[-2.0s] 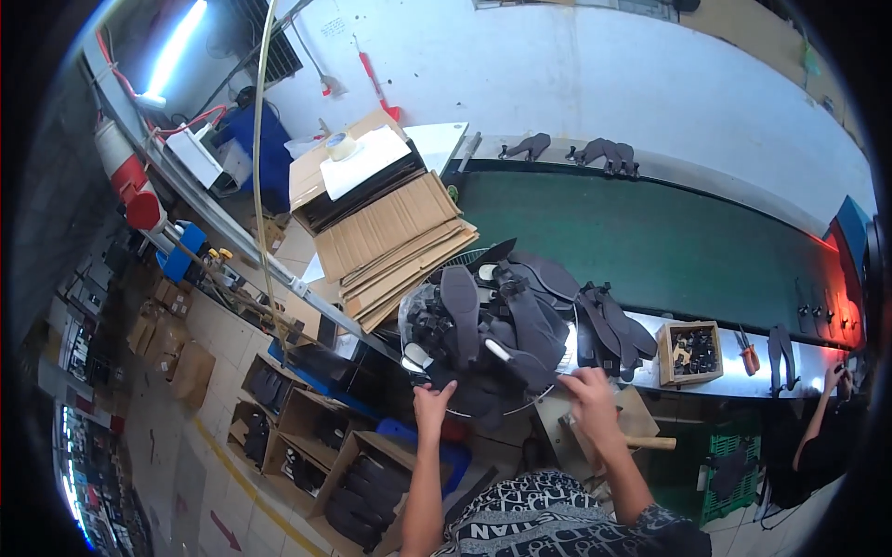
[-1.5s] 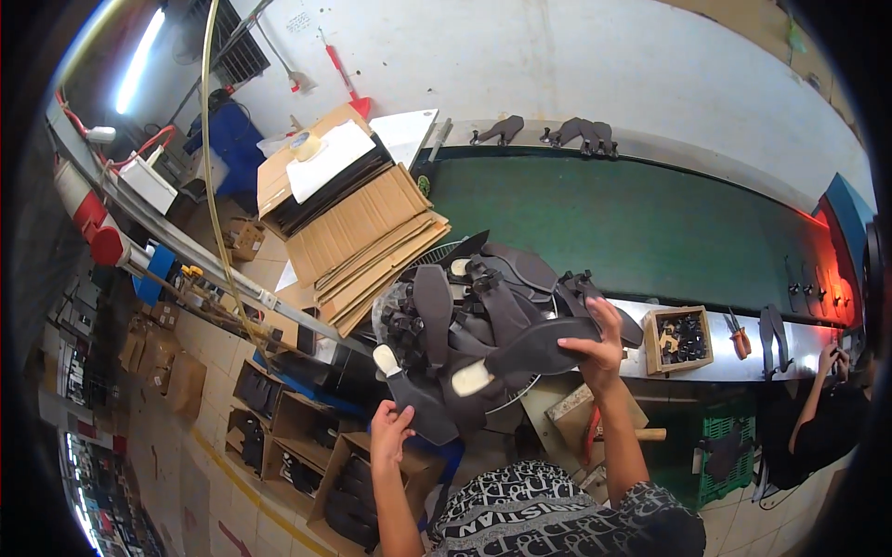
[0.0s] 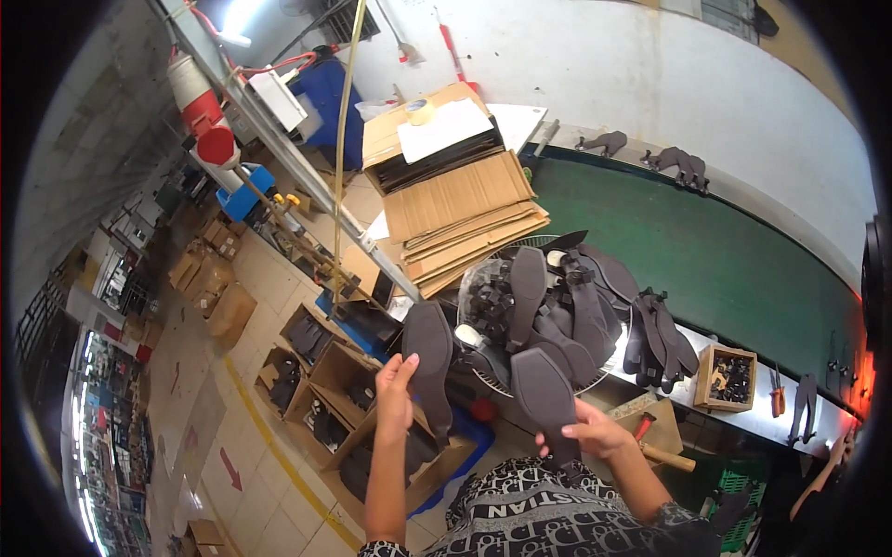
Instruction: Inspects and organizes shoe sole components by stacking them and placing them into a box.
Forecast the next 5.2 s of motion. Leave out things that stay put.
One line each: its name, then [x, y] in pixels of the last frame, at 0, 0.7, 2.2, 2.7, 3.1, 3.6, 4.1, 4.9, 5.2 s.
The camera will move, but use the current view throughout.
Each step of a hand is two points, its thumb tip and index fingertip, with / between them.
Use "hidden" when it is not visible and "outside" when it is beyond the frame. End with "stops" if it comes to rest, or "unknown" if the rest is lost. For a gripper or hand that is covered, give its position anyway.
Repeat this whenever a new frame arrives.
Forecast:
dark sole with white heel: [429, 362] [385, 459] hidden hidden hidden hidden hidden hidden hidden
dark sole with white heel: [548, 404] [426, 447] hidden hidden hidden hidden hidden hidden hidden
dark gray shoe sole: hidden hidden [665, 343] [649, 336] [631, 308] [576, 321] stops
dark gray shoe sole: hidden hidden hidden hidden [681, 338] [671, 322] [682, 340] [675, 378] [697, 347]
dark gray shoe sole: hidden hidden hidden hidden hidden hidden [619, 252] [584, 254] [606, 180]
left hand: [414, 359]/[419, 363] [405, 464]/[412, 456] [558, 403]/[564, 398] [634, 335]/[627, 329] [628, 305]/[630, 300] [552, 331]/[548, 321] [564, 242]/[558, 237] [573, 251]/[581, 239] [604, 178]/[609, 181]
right hand: [560, 423]/[542, 406] [430, 453]/[428, 447] [682, 352]/[683, 366] [653, 356]/[659, 352] [673, 362]/[676, 359] [676, 349]/[679, 342] [683, 372]/[689, 366] [677, 406]/[681, 403] [690, 374]/[690, 368]

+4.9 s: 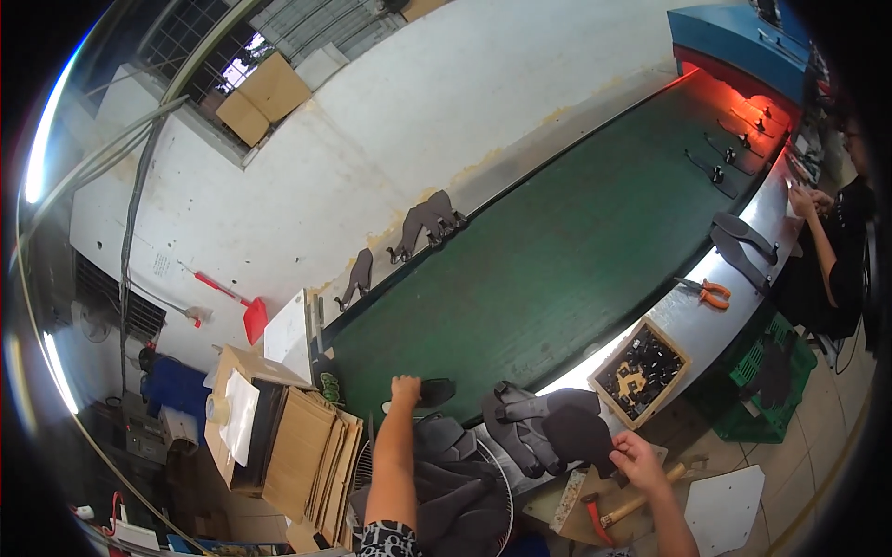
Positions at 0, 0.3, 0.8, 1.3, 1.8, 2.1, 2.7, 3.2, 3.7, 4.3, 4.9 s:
dark gray shoe sole: [584, 439] [570, 411] outside outside outside outside outside hidden hidden hidden hidden
dark gray shoe sole: [425, 394] [358, 354] outside outside outside outside outside hidden hidden hidden hidden
dark gray shoe sole: hidden hidden hidden hidden hidden hidden hidden hidden [549, 387] [529, 487] [434, 554]
left hand: [417, 398]/[414, 380] [358, 347]/[366, 344] outside outside outside outside outside outside outside [502, 553]/[473, 536] outside
right hand: [611, 456]/[614, 447] [589, 437]/[586, 428] outside outside outside outside outside outside [561, 389]/[561, 365] [508, 458]/[505, 452] [550, 404]/[563, 372]

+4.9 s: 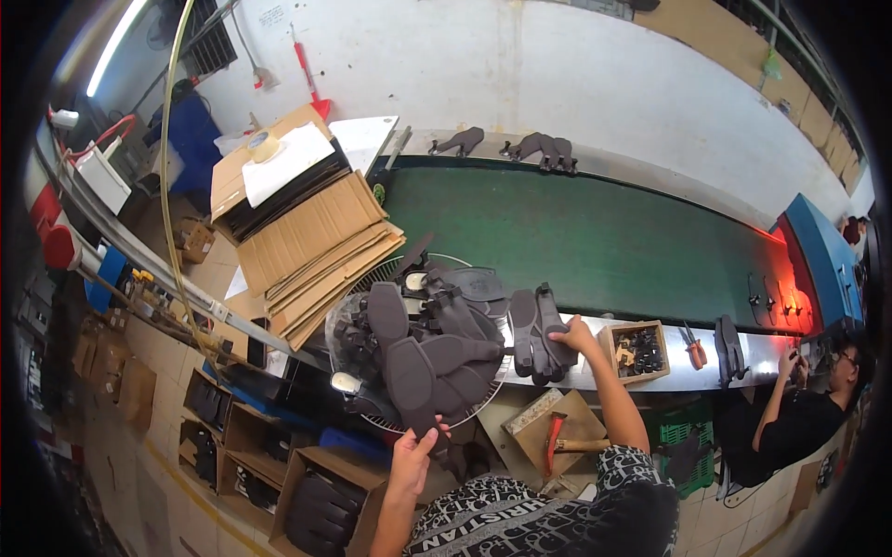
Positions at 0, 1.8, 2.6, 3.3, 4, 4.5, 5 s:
dark gray shoe sole: [413, 386] [306, 507] [324, 508] [319, 483] [324, 484] hidden hidden
dark gray shoe sole: [555, 330] [343, 474] [363, 481] [350, 468] [332, 475] hidden hidden
left hand: [436, 433]/[440, 421] [368, 504]/[370, 494] [370, 506]/[371, 497] [366, 488]/[363, 493] [359, 531]/[361, 530] [331, 527]/[332, 522] [372, 542]/[374, 538]
right hand: [548, 337]/[570, 323] [371, 483]/[364, 474] [384, 488]/[381, 482] [364, 472]/[369, 464] [364, 490]/[362, 476] [314, 264]/[326, 269] [352, 268]/[349, 263]

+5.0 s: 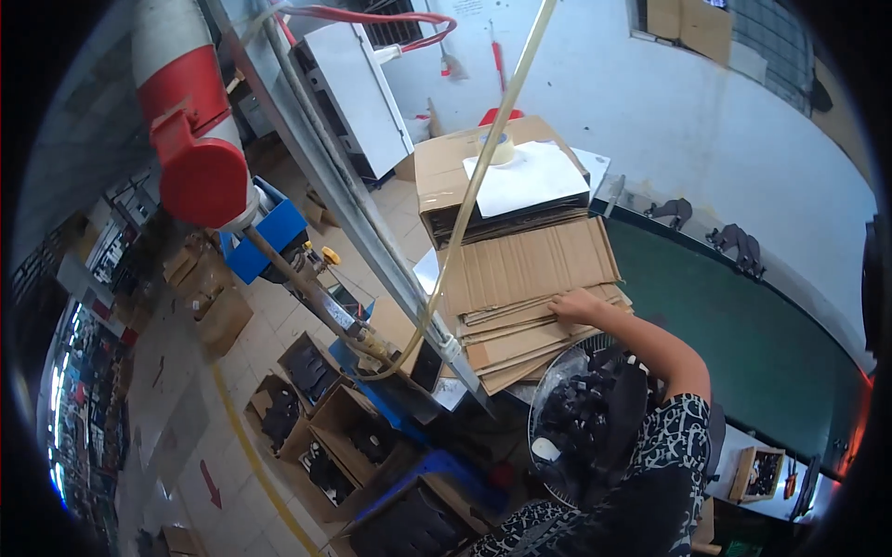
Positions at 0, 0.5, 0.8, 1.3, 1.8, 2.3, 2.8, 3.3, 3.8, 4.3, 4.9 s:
Red Bull cardboard sheet: [530, 265] [511, 272] [528, 251] [563, 246] [515, 522] [398, 556] [421, 527] [406, 534] [405, 535] stops
left hand: outside outside outside outside outside outside [371, 555]/[378, 553] outside [433, 551]/[404, 531] [437, 554]/[413, 532] [439, 541]/[424, 528]
right hand: [560, 315]/[558, 308] [553, 312]/[553, 307] [576, 265]/[575, 263] [653, 230]/[641, 213] [600, 496]/[594, 489] [390, 516]/[388, 513] outside/[545, 556] outside [560, 554]/[563, 550] outside outside

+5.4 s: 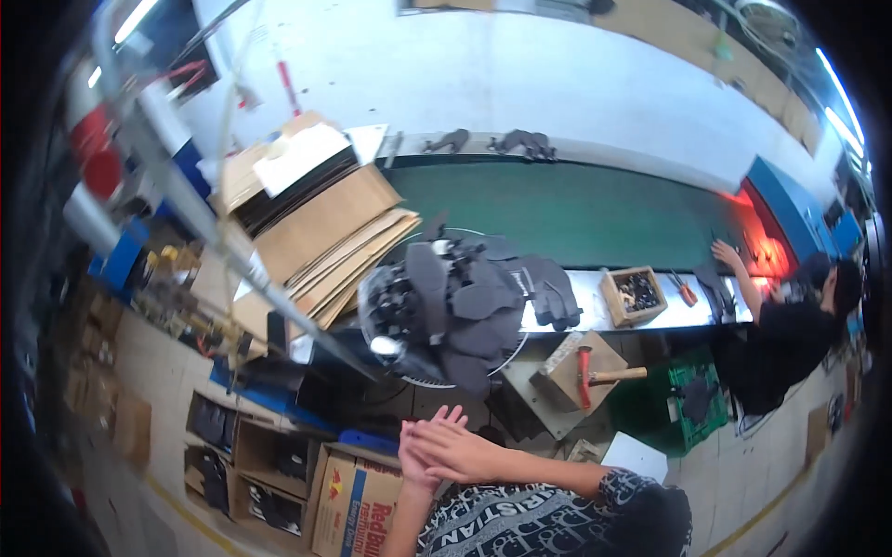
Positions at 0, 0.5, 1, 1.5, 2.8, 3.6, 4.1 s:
dark gray shoe sole: [484, 298] [481, 305] [532, 242] [611, 278] [357, 515] [357, 534] [348, 541]
dark gray shoe sole: hidden [541, 270] [538, 275] [535, 280] [350, 537] [347, 554] hidden
left hand: [402, 423]/[443, 410] [428, 341]/[418, 339] [428, 329]/[410, 328] [541, 313]/[537, 310] [371, 543]/[374, 540] outside [344, 539]/[341, 539]
right hand: [435, 467]/[421, 437] [516, 304]/[516, 289] [547, 272]/[547, 267] [610, 304]/[604, 297] [373, 515]/[371, 513] [374, 535]/[381, 530] [443, 434]/[438, 429]

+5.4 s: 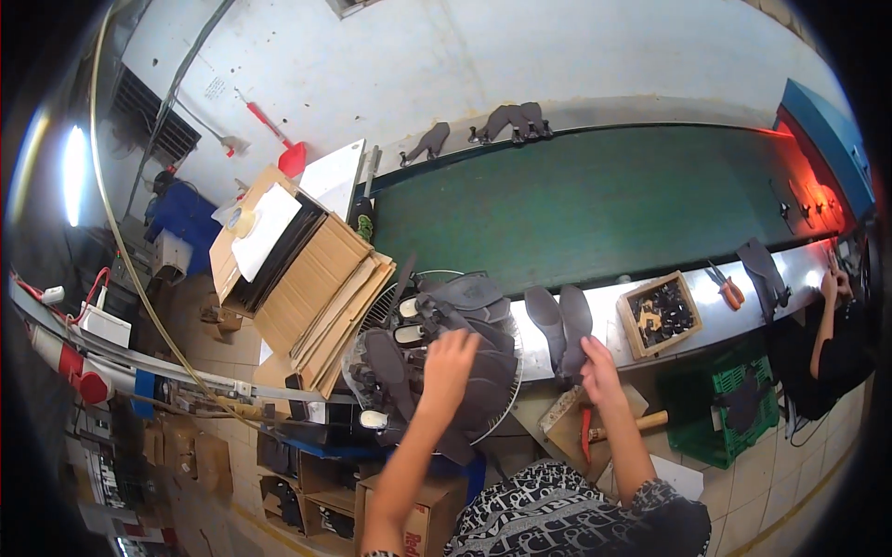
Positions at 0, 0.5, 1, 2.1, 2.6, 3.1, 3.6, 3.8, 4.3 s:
dark gray shoe sole: [576, 327] [593, 331] [590, 317] stops
dark gray shoe sole: hidden hidden [462, 311] [411, 292] [476, 293] [434, 323] outside outside [388, 555]
dark gray shoe sole: hidden hidden hidden [499, 332] [578, 371] [472, 306] [413, 550] [394, 551] [392, 542]
left hand: [462, 355]/[464, 337] [453, 364]/[463, 339] [452, 336]/[447, 313] [404, 301]/[408, 290] [470, 335]/[486, 320] [432, 360]/[432, 363] outside/[424, 556] outside [401, 556]/[396, 555]
right hand: [584, 339]/[580, 336] [597, 341]/[591, 335] [562, 326]/[564, 324] [503, 356]/[515, 339] [574, 386]/[580, 372] [479, 350]/[474, 344] [421, 542]/[422, 543] [402, 546]/[404, 544] [452, 523]/[445, 516]

